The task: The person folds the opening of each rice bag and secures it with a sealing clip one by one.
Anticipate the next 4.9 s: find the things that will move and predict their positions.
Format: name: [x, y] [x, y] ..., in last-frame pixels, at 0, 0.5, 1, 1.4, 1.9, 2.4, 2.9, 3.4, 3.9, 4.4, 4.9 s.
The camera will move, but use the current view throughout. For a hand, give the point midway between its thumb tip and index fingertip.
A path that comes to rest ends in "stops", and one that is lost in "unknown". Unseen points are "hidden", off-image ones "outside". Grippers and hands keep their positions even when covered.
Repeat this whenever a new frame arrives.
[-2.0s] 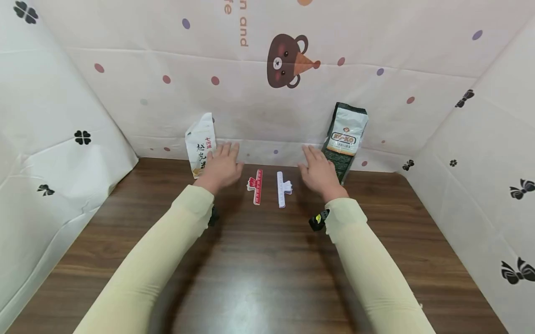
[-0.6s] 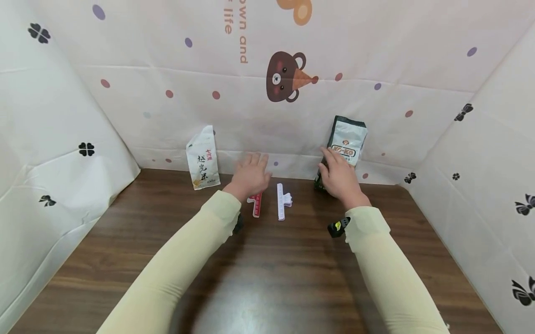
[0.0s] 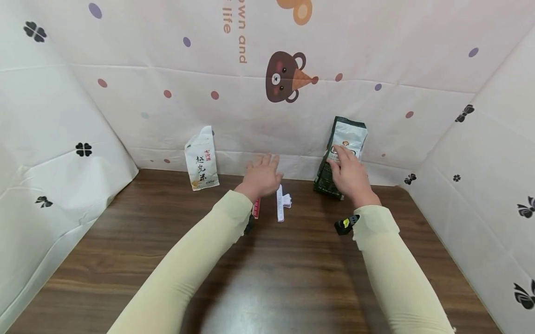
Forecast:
right hand: [336, 152] [347, 149] [357, 146] [362, 142] [367, 137] [368, 137] [367, 141] [368, 145] [366, 152] [363, 155] [363, 158]

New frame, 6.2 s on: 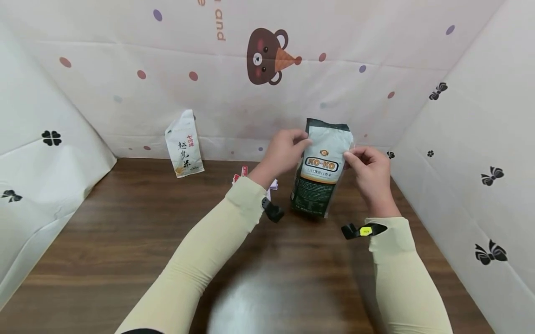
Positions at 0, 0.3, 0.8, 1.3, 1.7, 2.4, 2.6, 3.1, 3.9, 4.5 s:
green and white KO-KO rice bag: [320, 171] [313, 173] [293, 178] [270, 181] [253, 182] [246, 185] [245, 185] [245, 187] stops
left hand: [314, 139] [306, 142] [284, 145] [259, 148] [240, 150] [230, 158] [229, 159] [229, 162] [253, 150] [259, 157]
right hand: [349, 154] [342, 156] [321, 161] [297, 164] [278, 164] [268, 169] [269, 164] [258, 154] [257, 161] [259, 163]

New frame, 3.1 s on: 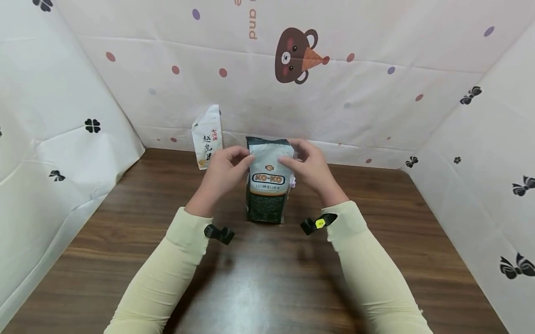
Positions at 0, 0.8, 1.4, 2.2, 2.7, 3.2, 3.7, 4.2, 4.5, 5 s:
green and white KO-KO rice bag: [268, 182] [270, 185] [271, 185] [269, 186] [270, 185] [269, 184] [269, 183] [264, 182] [251, 177] [244, 174]
left hand: [255, 157] [279, 146] [284, 154] [276, 151] [269, 152] [272, 153] [266, 144] [258, 140] [246, 135] [236, 136]
right hand: [282, 150] [281, 157] [283, 159] [287, 160] [287, 162] [282, 157] [278, 158] [275, 156] [263, 152] [253, 150]

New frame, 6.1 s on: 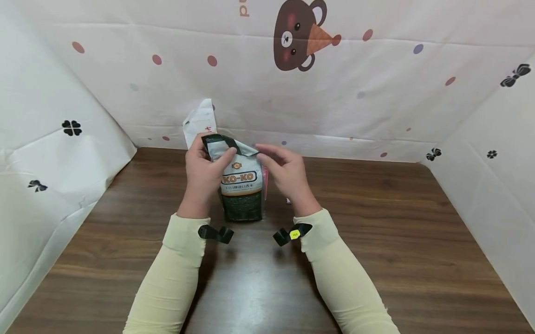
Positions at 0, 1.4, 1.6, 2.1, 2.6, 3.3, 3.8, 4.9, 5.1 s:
lavender sealing clip: hidden [288, 184] [290, 185] [294, 181] [293, 177] [288, 171] [284, 169] [270, 170] [267, 169]
right hand: [258, 151] [299, 181] [300, 180] [301, 173] [300, 169] [300, 162] [299, 161] [287, 162] [284, 161]

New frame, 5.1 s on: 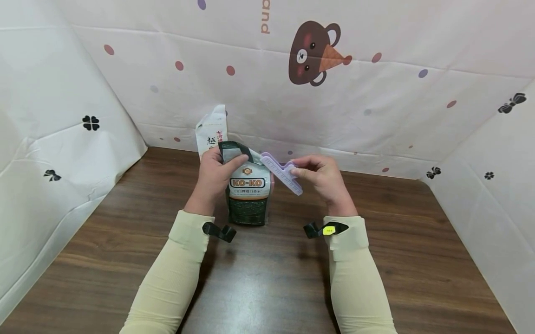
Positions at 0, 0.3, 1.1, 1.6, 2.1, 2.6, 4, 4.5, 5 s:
lavender sealing clip: [283, 173] [279, 172] [271, 167] [266, 164] [261, 162] [258, 161] [261, 153] stops
left hand: [246, 154] [247, 155] [247, 157] [250, 159] [252, 159] [253, 161] [244, 151] [238, 178] [238, 184]
right hand: [293, 167] [290, 166] [283, 161] [278, 160] [275, 160] [273, 161] [262, 180] [263, 185] [260, 188]

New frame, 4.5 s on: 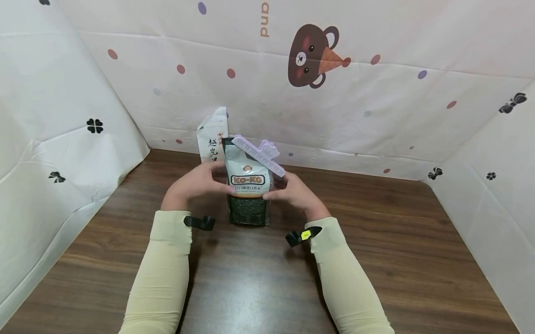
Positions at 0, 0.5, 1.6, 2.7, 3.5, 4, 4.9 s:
green and white KO-KO rice bag: [248, 184] [248, 184] [268, 171] [312, 156] [320, 153] stops
lavender sealing clip: [261, 154] [260, 155] [283, 140] [330, 131] [339, 129] stops
left hand: [238, 179] [239, 185] [258, 162] [305, 145] [311, 143] [308, 148] [294, 151]
right hand: [263, 186] [260, 189] [282, 170] [329, 152] [340, 152] [340, 155] [350, 155]

